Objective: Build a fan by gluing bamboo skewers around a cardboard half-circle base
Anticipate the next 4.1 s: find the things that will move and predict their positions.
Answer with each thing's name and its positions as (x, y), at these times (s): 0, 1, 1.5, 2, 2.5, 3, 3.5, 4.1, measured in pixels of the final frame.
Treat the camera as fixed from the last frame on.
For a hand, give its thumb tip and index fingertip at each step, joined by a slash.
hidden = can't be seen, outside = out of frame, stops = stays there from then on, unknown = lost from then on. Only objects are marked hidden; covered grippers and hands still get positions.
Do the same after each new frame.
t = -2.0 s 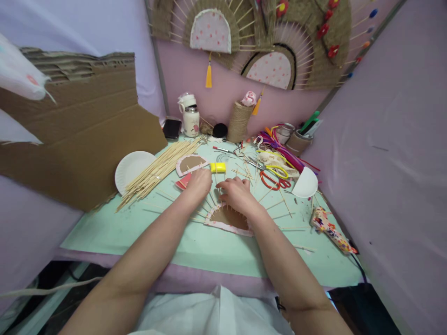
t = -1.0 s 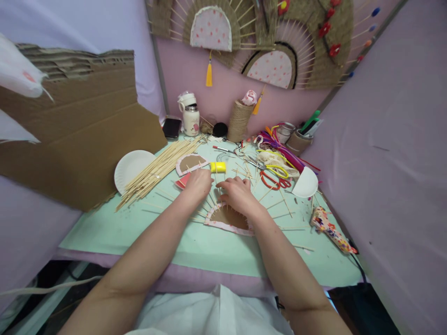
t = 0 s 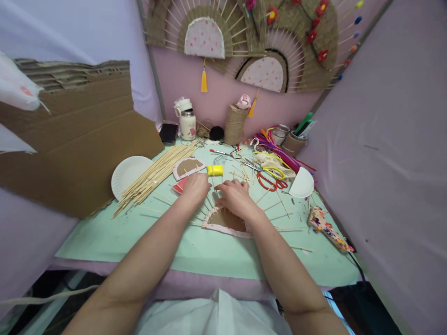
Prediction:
short bamboo skewer piece: hidden hidden hidden (270, 187) (220, 205) (219, 209) stops
right hand: (218, 199)/(216, 190) (288, 203)/(287, 205) (295, 198)/(295, 198) (274, 188)/(270, 186) (229, 202)/(224, 205) (224, 207)/(222, 212) stops

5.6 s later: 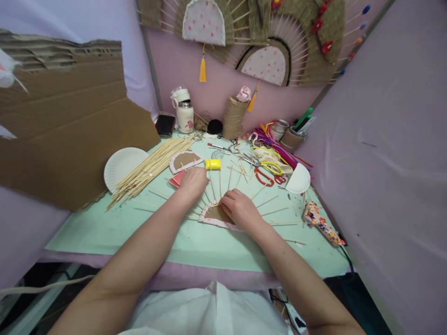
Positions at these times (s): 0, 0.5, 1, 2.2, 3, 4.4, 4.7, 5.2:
yellow clay packet: (213, 164) (213, 164) (213, 164) (215, 164) (216, 149) (211, 150) stops
left hand: (206, 179)/(202, 179) (207, 179)/(202, 179) (208, 178)/(202, 179) (208, 167)/(212, 148) (208, 159)/(216, 161) (213, 210)/(211, 214) stops
right hand: (223, 202)/(221, 207) (223, 202)/(223, 206) (223, 204)/(223, 209) (223, 204)/(223, 209) (223, 204)/(223, 210) (233, 202)/(228, 203) (234, 204)/(227, 202) (223, 213)/(221, 208)

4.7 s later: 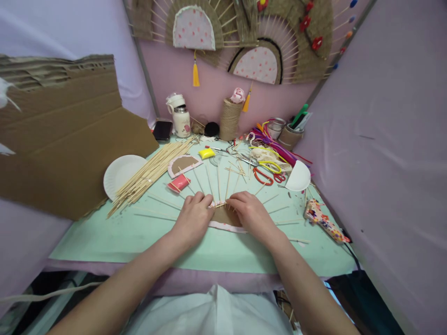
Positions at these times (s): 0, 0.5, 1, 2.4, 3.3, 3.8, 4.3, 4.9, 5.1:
right hand: (232, 206)/(225, 204) (222, 215)/(219, 211) (222, 214)/(220, 212) (240, 198)/(228, 195) (237, 181)/(230, 174) (236, 181)/(229, 174) (224, 189)/(218, 186) stops

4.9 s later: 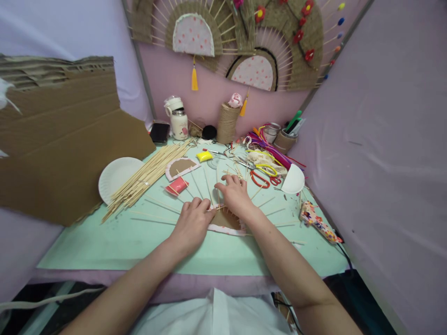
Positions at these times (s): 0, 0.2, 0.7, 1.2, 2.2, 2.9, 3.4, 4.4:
right hand: (224, 191)/(216, 189) (224, 192)/(216, 189) (226, 193)/(218, 189) (226, 193)/(218, 190) (235, 207)/(226, 203) (220, 217)/(217, 210) stops

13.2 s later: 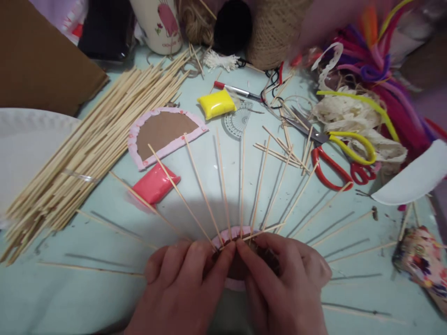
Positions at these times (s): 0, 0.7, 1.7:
short bamboo skewer piece: (250, 235) (239, 250) (234, 242)
left hand: (204, 273)/(229, 244) (208, 299)/(222, 286) (207, 297)/(226, 286)
right hand: (254, 260)/(238, 244) (249, 259)/(237, 250) (254, 247)/(245, 242)

